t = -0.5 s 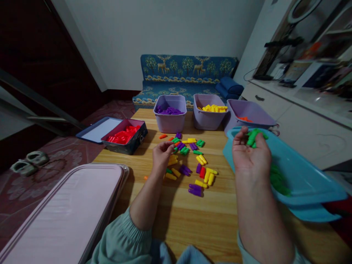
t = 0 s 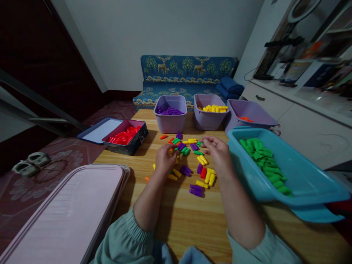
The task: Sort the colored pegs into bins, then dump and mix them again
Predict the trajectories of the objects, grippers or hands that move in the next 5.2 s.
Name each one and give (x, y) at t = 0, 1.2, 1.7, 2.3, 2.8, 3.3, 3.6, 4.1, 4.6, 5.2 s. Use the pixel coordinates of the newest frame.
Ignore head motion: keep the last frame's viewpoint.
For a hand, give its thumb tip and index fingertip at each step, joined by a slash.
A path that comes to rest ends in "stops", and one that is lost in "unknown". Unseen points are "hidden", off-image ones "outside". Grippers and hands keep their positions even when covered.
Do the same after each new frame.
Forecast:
bunch of green pegs: (185, 151) (178, 155) (192, 150) (187, 154) (183, 150) (183, 149) (206, 136) (256, 139) hidden hidden
left hand: (177, 151)/(178, 148) (181, 159)/(180, 153) (181, 158)/(179, 157) (178, 147)/(179, 144) (180, 148)/(182, 147) (181, 147)/(180, 151) (183, 150)/(183, 152) (183, 154)/(185, 153) (178, 152)/(180, 151) (164, 175)/(170, 170)
right hand: (205, 139)/(204, 139) (198, 141)/(200, 139) (192, 142)/(191, 145) (185, 155)/(184, 151) (182, 151)/(183, 144) (181, 150)/(186, 147) (206, 135)/(209, 135) (264, 134)/(258, 132) (260, 139)/(250, 130) (200, 175)/(196, 166)

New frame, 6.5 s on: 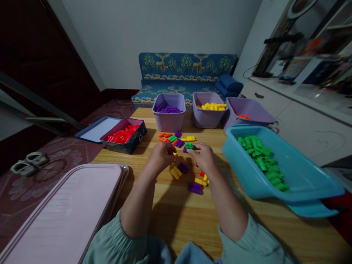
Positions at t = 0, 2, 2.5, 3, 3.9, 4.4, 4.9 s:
bunch of green pegs: (190, 147) (250, 141) (257, 147) hidden hidden hidden hidden
bunch of purple pegs: (183, 168) (183, 168) (183, 168) (183, 168) (185, 167) (177, 153) (173, 151)
left hand: (173, 157)/(175, 155) (170, 141)/(168, 139) (178, 149)/(178, 145) (180, 149)/(180, 146) (181, 169)/(189, 167) (180, 149)/(180, 151) (172, 141)/(177, 145)
right hand: (188, 150)/(187, 148) (261, 130)/(257, 130) (277, 140)/(268, 133) (289, 144)/(279, 133) (192, 157)/(181, 147) (188, 155)/(187, 148) (196, 157)/(196, 153)

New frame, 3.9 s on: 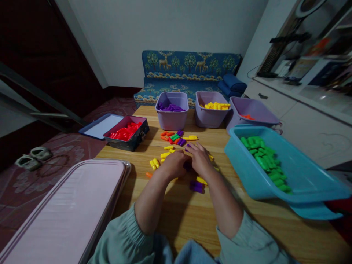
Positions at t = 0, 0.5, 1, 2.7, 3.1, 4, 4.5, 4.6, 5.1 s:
bunch of purple pegs: (187, 166) (180, 152) (175, 150) hidden (167, 100) hidden hidden hidden hidden
bunch of purple pegs: (180, 140) (180, 140) (180, 140) (180, 140) (180, 140) (180, 140) (180, 140) (183, 137) (185, 146)
left hand: (183, 168)/(191, 165) (182, 148)/(182, 150) (174, 140)/(180, 143) unknown
right hand: (194, 156)/(184, 146) (190, 154)/(190, 147) (198, 156)/(198, 152) (192, 151)/(191, 146) (192, 151)/(191, 146) (190, 152)/(190, 147) (189, 153)/(188, 149) stops

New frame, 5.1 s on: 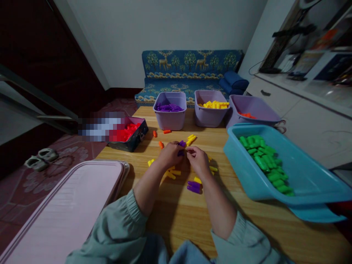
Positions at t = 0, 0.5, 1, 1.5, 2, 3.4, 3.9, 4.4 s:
left hand: (181, 155)/(185, 151) (180, 155)/(183, 143) (181, 148)/(176, 141) (179, 145)/(175, 142) (177, 144)/(178, 143) (169, 141)/(170, 140) (174, 143)/(173, 142) (179, 148)/(175, 144)
right hand: (188, 153)/(186, 150) (188, 157)/(184, 148) (179, 154)/(179, 147) (187, 147)/(189, 140) (184, 149)/(183, 146) (187, 153)/(187, 154) (185, 156)/(180, 153) (187, 148)/(186, 144)

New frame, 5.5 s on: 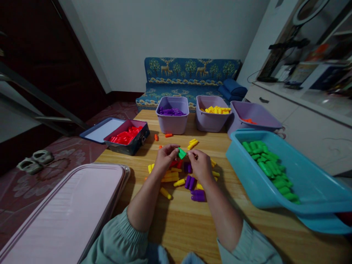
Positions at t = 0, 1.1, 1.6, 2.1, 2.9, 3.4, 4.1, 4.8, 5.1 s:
bunch of purple pegs: (188, 168) (188, 168) (193, 162) (198, 157) (180, 155) (173, 154) (174, 145) (167, 107) hidden
pair of green pegs: (181, 153) (188, 167) (194, 162) (194, 160) (185, 152) (191, 150) (185, 158) stops
left hand: (182, 149)/(180, 148) (179, 160)/(181, 158) (188, 189)/(191, 180) (198, 185)/(195, 176) (175, 148)/(181, 149) (177, 148)/(176, 146) (172, 144)/(174, 141) (167, 100)/(165, 98) (171, 103)/(169, 99)
right hand: (189, 154)/(186, 156) (187, 170)/(185, 166) (193, 164)/(194, 160) (194, 161)/(194, 153) (185, 151)/(182, 145) (189, 150)/(189, 146) (190, 157)/(189, 155) stops

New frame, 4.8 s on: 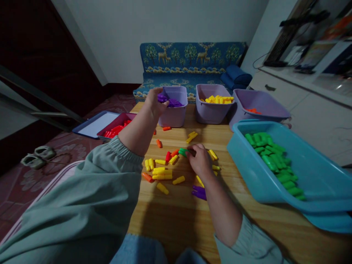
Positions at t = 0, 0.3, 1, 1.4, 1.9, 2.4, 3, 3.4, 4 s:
bunch of yellow pegs: (162, 173) (162, 173) (162, 173) (177, 149) (177, 151) (189, 145) (196, 145) (184, 152) (190, 151)
pair of yellow pegs: (150, 164) (150, 164) (150, 164) (150, 164) (150, 164) (150, 164) (150, 164) (150, 162) (173, 150)
left hand: (162, 89)/(161, 87) (166, 92)/(164, 88) (161, 180)/(166, 163) (177, 154)/(176, 149) (185, 149)/(184, 153) (183, 147)/(176, 158) (176, 155)/(177, 146) (149, 168)/(152, 159) (174, 154)/(175, 144)
right hand: (187, 152)/(187, 150) (188, 152)/(187, 150) (187, 152)/(186, 151) (189, 150)/(187, 148) (180, 148)/(182, 144) (192, 142)/(193, 145) (199, 138)/(196, 141) (181, 155)/(180, 149) (187, 152)/(186, 146)

